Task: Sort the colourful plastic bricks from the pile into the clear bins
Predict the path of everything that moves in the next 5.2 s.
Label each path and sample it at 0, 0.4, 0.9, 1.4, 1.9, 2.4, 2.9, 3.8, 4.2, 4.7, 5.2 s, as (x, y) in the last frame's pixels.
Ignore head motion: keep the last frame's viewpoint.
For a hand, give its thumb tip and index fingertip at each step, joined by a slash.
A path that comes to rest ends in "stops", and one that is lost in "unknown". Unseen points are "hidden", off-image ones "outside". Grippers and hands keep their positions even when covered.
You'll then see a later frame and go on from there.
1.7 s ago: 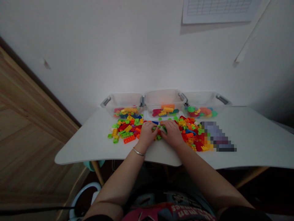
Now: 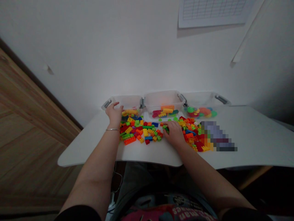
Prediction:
small lime green brick: hidden hidden hidden hidden hidden (157, 121) (126, 95) hidden hidden hidden hidden
left hand: (122, 106)/(119, 104) (155, 130)/(154, 125) (160, 135)/(159, 129) (157, 131)/(158, 128) (157, 128)/(157, 127) (156, 124)/(156, 123) (126, 96)/(124, 97) (129, 105)/(129, 106) (132, 104)/(128, 100) (160, 121)/(162, 119) (159, 120)/(161, 119)
right hand: (165, 129)/(163, 124) (165, 129)/(163, 124) (166, 129)/(163, 125) (166, 129)/(164, 124) (166, 129)/(164, 124) (166, 129)/(164, 124) (166, 128)/(164, 124) (166, 128)/(164, 125) (168, 128)/(165, 125) (170, 127)/(170, 121) (169, 127)/(170, 120)

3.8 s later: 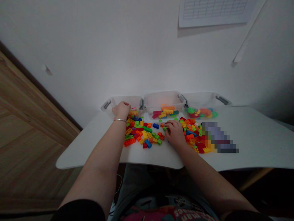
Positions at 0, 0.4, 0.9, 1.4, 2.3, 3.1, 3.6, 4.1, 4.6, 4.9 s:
small lime green brick: (160, 121) (160, 121) hidden hidden hidden (133, 96) (129, 101) hidden hidden hidden
left hand: (129, 106)/(128, 106) (132, 105)/(128, 100) (160, 122)/(163, 120) (160, 121)/(161, 120) (158, 120)/(158, 120) (132, 100)/(132, 97) (129, 102)/(128, 102) (129, 105)/(127, 102) (140, 98)/(140, 94) (167, 120)/(170, 120)
right hand: (167, 129)/(164, 126) (168, 129)/(165, 126) (170, 129)/(171, 122) (170, 128)/(170, 121) (169, 128)/(169, 122) (169, 128)/(168, 123) (169, 127)/(168, 122) (169, 127)/(169, 121) (170, 126)/(174, 116) (174, 127)/(178, 115)

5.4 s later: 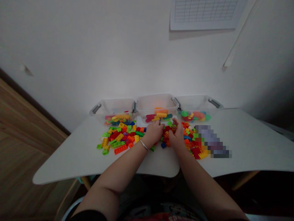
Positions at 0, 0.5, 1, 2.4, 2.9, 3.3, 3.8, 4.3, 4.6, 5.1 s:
small lime green brick: hidden hidden hidden (166, 123) (159, 125) (156, 126) (132, 107) (119, 111) (120, 110) hidden
left hand: (163, 128)/(163, 127) (156, 126)/(158, 125) (153, 126)/(154, 122) (124, 113)/(123, 108) (157, 124)/(159, 125) (157, 124)/(155, 125) (130, 108)/(129, 105) (119, 110)/(120, 109) stops
right hand: (171, 131)/(174, 118) (172, 128)/(173, 123) (167, 127)/(167, 124) (163, 128)/(163, 124) (162, 132)/(156, 128) (163, 132)/(158, 131) (163, 129)/(163, 127) (166, 128)/(164, 125) stops

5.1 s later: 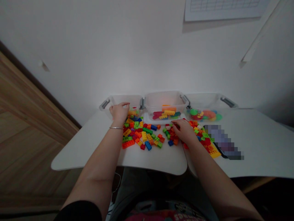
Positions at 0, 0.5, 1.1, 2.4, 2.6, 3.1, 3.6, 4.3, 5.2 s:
rounded red brick: hidden hidden hidden (160, 128) (162, 128) (201, 101) (202, 102) hidden hidden
left hand: (128, 105)/(128, 104) (145, 123)/(145, 122) (146, 125)/(145, 124) (155, 130)/(157, 131) (157, 131)/(159, 130) (151, 128)/(154, 127) stops
right hand: (174, 125)/(171, 122) (173, 126)/(171, 123) (173, 125)/(171, 123) (162, 132)/(159, 126) (163, 132)/(161, 127) (198, 104)/(202, 100) (200, 103)/(204, 103) (201, 104)/(203, 102) (183, 128)/(185, 125)

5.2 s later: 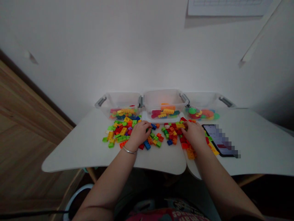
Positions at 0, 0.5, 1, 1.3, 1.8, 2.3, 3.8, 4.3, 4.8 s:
small yellow brick: hidden (185, 124) (158, 129) (156, 130) (138, 115) hidden hidden hidden hidden
left hand: (150, 129)/(152, 128) (150, 129)/(152, 128) (153, 127)/(154, 128) (155, 130)/(156, 130) (136, 117)/(136, 117) unknown
right hand: (182, 127)/(184, 124) (183, 125)/(184, 121) (158, 130)/(158, 127) (157, 133)/(157, 130) (158, 133)/(156, 124) (160, 133)/(157, 127) (162, 131)/(158, 127) (158, 135)/(156, 132) (157, 134)/(156, 130)

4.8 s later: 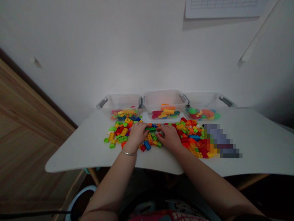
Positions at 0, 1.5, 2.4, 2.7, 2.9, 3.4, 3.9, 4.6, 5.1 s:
long green brick: (151, 130) (173, 95) (167, 106) stops
dark blue brick: (154, 126) (154, 126) (154, 126) (154, 126) (154, 126) (154, 126) (155, 128) (155, 128) (159, 121)
right hand: (157, 135)/(157, 130) (176, 100)/(177, 96) (172, 99)/(171, 97) (165, 118)/(163, 115) (159, 129)/(157, 125) (156, 130)/(156, 127) (156, 129)/(156, 127) (157, 129)/(157, 128) (160, 123)/(161, 120)

